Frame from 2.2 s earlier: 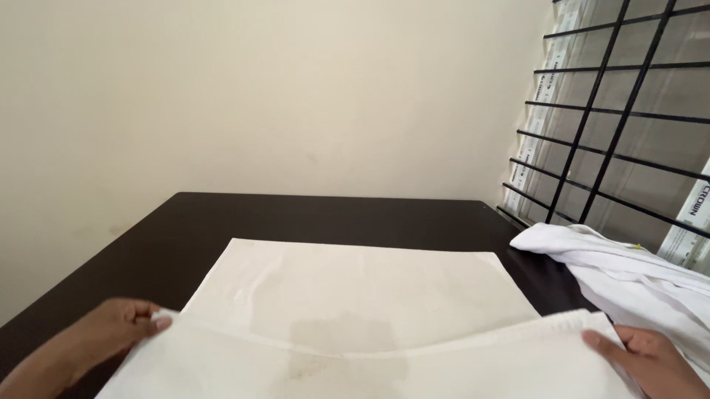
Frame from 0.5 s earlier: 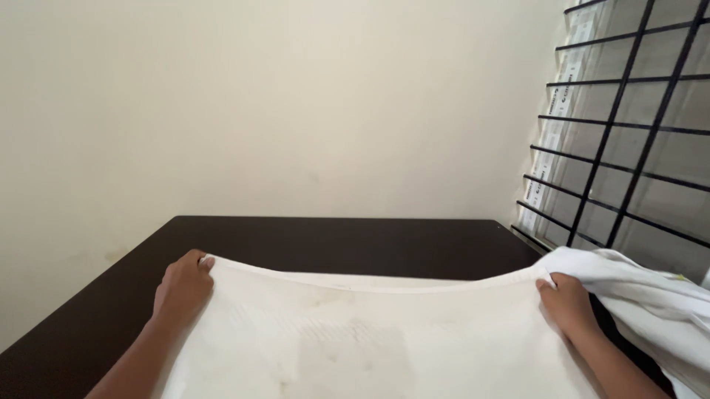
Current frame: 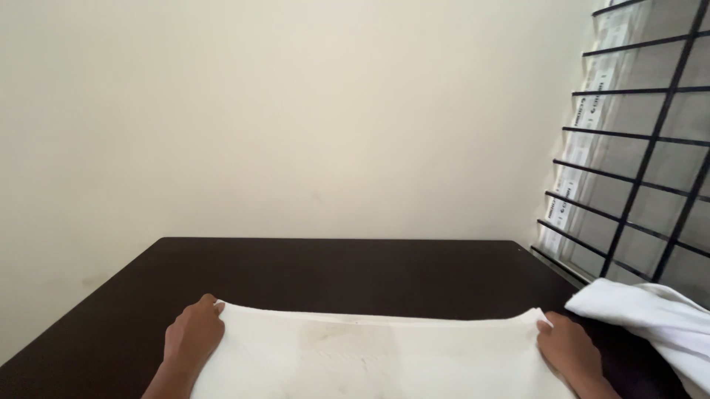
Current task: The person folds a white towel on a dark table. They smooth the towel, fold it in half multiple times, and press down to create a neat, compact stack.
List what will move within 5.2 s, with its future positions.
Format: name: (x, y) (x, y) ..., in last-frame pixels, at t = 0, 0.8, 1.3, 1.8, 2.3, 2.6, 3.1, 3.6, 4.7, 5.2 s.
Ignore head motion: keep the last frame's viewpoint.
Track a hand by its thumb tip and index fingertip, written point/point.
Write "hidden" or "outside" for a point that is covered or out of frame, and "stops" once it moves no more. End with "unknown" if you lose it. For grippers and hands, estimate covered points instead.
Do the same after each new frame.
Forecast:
white towel with yellow stains: (375, 368) (376, 397) (376, 397) outside outside outside outside outside outside outside
left hand: (216, 306)/(212, 310) (389, 361)/(391, 345) (249, 339)/(242, 314) outside outside outside outside outside outside outside
right hand: (542, 321)/(549, 316) (405, 368)/(409, 346) (516, 362)/(527, 336) outside outside outside outside outside outside outside

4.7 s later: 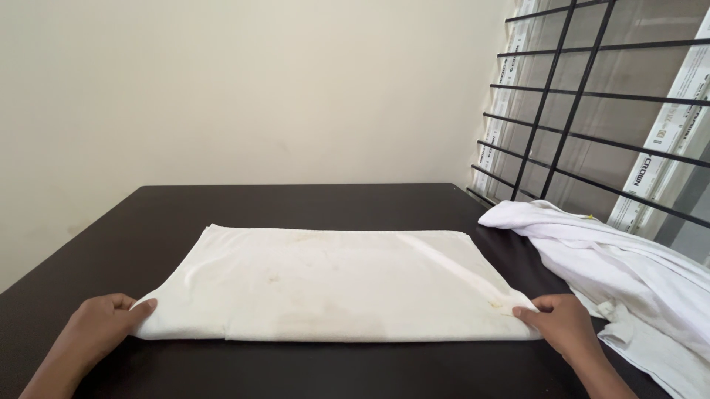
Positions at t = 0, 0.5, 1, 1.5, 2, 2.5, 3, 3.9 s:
white towel with yellow stains: (338, 283) (339, 283) (339, 282) (339, 281) (335, 284) (335, 284) (336, 297) (333, 299)
left hand: (151, 304)/(135, 324) (151, 296)/(139, 318) (144, 305)/(132, 314) (135, 322)/(128, 334) (137, 321)/(111, 307) (352, 353)/(355, 314) (353, 343)/(362, 320) (353, 294)/(342, 301)
right hand: (516, 313)/(528, 314) (530, 287)/(535, 278) (525, 310)/(534, 305) (523, 313)/(537, 312) (533, 313)/(539, 287) (392, 313)/(391, 283) (450, 236)/(456, 242) (460, 234)/(469, 234)

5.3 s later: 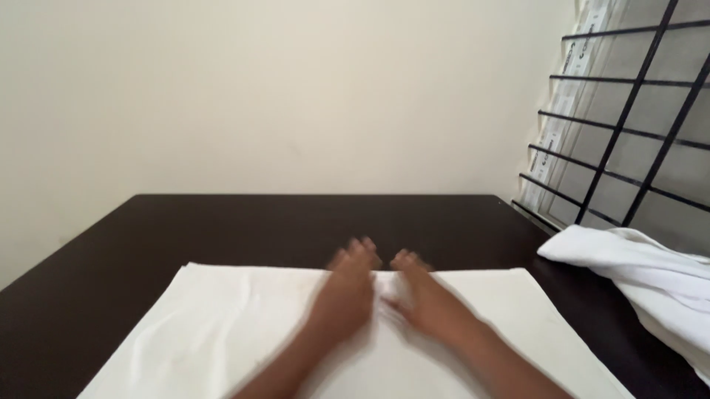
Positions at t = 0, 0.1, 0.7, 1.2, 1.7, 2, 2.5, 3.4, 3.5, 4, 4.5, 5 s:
white towel with yellow stains: (357, 341) (357, 341) (357, 341) (357, 341) (357, 341) (357, 341) (357, 341) (357, 341) (357, 341) (357, 341) (357, 344) (346, 333)
left hand: (370, 279)/(374, 253) (388, 305)/(389, 273) (218, 276)/(200, 255) outside/(366, 356) outside/(123, 363) (75, 373)/(63, 325) (345, 324)/(347, 282) (225, 270)/(214, 255) (224, 271)/(211, 255) (208, 268)/(196, 265) (207, 271)/(188, 279) (187, 263)/(174, 275)
right hand: (386, 302)/(399, 260) (385, 319)/(384, 287) (482, 281)/(505, 261) (404, 397)/(413, 339) outside/(604, 358) (621, 368)/(665, 330) (351, 339)/(367, 293) (478, 287)/(504, 266) (479, 284)/(510, 264) (483, 282)/(513, 264) (515, 284)/(539, 287) (500, 267)/(515, 264)

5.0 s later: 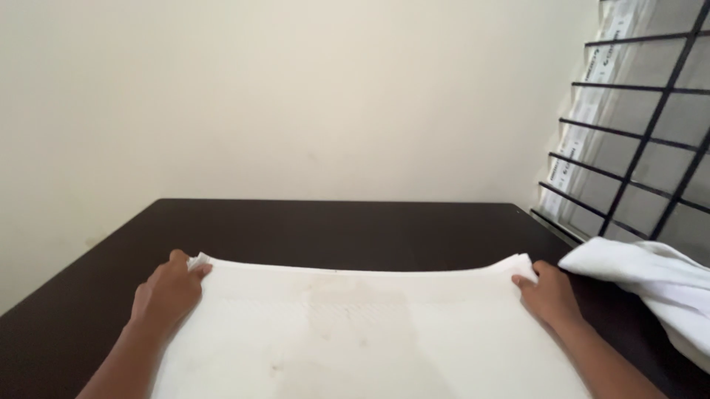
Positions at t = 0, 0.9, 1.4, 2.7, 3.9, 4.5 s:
white towel with yellow stains: (359, 339) (363, 345) (363, 345) (363, 345) (354, 354) (355, 353)
left hand: (204, 264)/(190, 276) (360, 309)/(361, 282) (229, 276)/(215, 259) outside/(132, 367) (532, 311)/(559, 311) (556, 328)/(583, 326)
right hand: (515, 277)/(530, 274) (383, 316)/(390, 281) (495, 284)/(511, 264) (586, 390)/(604, 357) outside outside

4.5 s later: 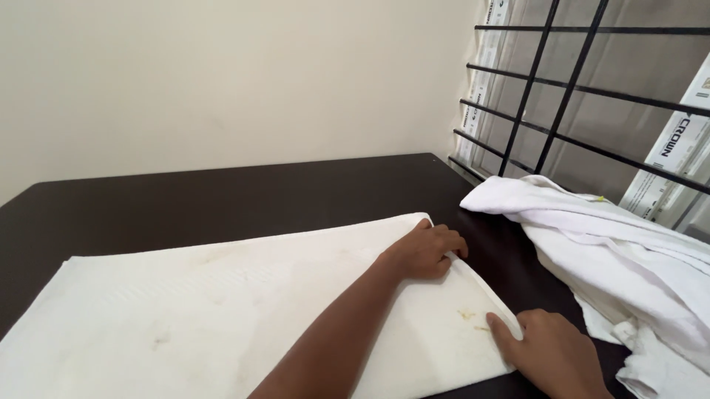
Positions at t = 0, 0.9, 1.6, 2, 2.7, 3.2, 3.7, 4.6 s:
white towel with yellow stains: (261, 315) (260, 317) (260, 320) (268, 319) (179, 354) (181, 343) (187, 335) (157, 347)
left hand: (442, 261)/(463, 255) (489, 301)/(476, 271) (433, 261)/(443, 248) (421, 220)/(425, 218) (220, 215)/(234, 216) (165, 259)/(156, 265) (216, 261)/(203, 254) (299, 148)/(300, 153)
right hand: (491, 320)/(527, 353) (497, 321)/(520, 310) (495, 324)/(514, 336) (489, 315)/(508, 319) (233, 362)/(238, 352) outside/(189, 398) outside/(189, 385) (347, 257)/(361, 253)

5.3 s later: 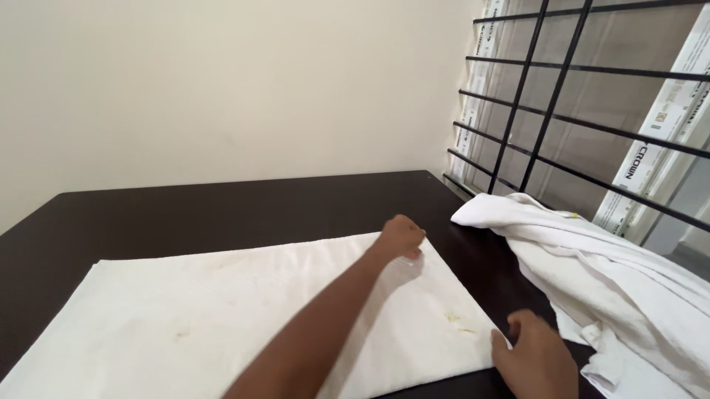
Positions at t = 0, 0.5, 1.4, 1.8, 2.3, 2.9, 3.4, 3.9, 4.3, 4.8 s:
white towel with yellow stains: (272, 319) (261, 316) (261, 316) (261, 316) (261, 316) (268, 306) (270, 306) (270, 301) (275, 304) (275, 305)
left hand: (422, 232)/(422, 239) (346, 276)/(340, 255) (127, 264)/(111, 247) (196, 273)/(214, 258) (219, 277)/(233, 263) (218, 277)/(232, 263) (219, 277)/(231, 263) (263, 252)/(262, 239) (285, 241)/(277, 234) (284, 241)/(274, 234)
right hand: (496, 333)/(514, 324) (360, 266)/(366, 241) (382, 269)/(399, 247) (353, 281)/(371, 254) (274, 398)/(261, 329) (313, 363)/(265, 338) (293, 361)/(270, 339) (291, 365)/(272, 333) (282, 358)/(278, 343) (284, 355)/(284, 346)

